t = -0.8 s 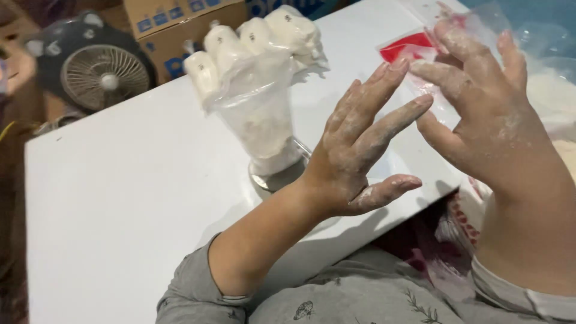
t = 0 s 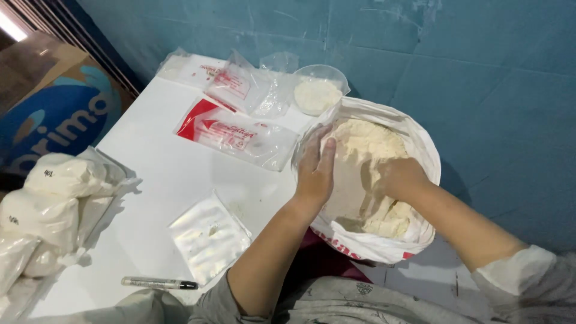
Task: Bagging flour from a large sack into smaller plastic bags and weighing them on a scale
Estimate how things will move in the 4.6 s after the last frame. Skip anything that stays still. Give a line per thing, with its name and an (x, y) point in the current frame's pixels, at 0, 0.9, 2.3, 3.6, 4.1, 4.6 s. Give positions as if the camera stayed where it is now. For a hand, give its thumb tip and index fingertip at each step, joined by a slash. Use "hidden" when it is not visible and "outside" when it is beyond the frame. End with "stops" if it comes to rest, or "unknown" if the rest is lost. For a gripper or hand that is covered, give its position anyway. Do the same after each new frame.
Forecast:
clear plastic flour scoop: hidden (339, 165) (98, 187) hidden hidden (188, 218)
left hand: (330, 140)/(329, 126) (303, 141)/(303, 135) unknown
right hand: (383, 180)/(386, 178) (345, 161)/(350, 158) (65, 161)/(98, 180) unknown

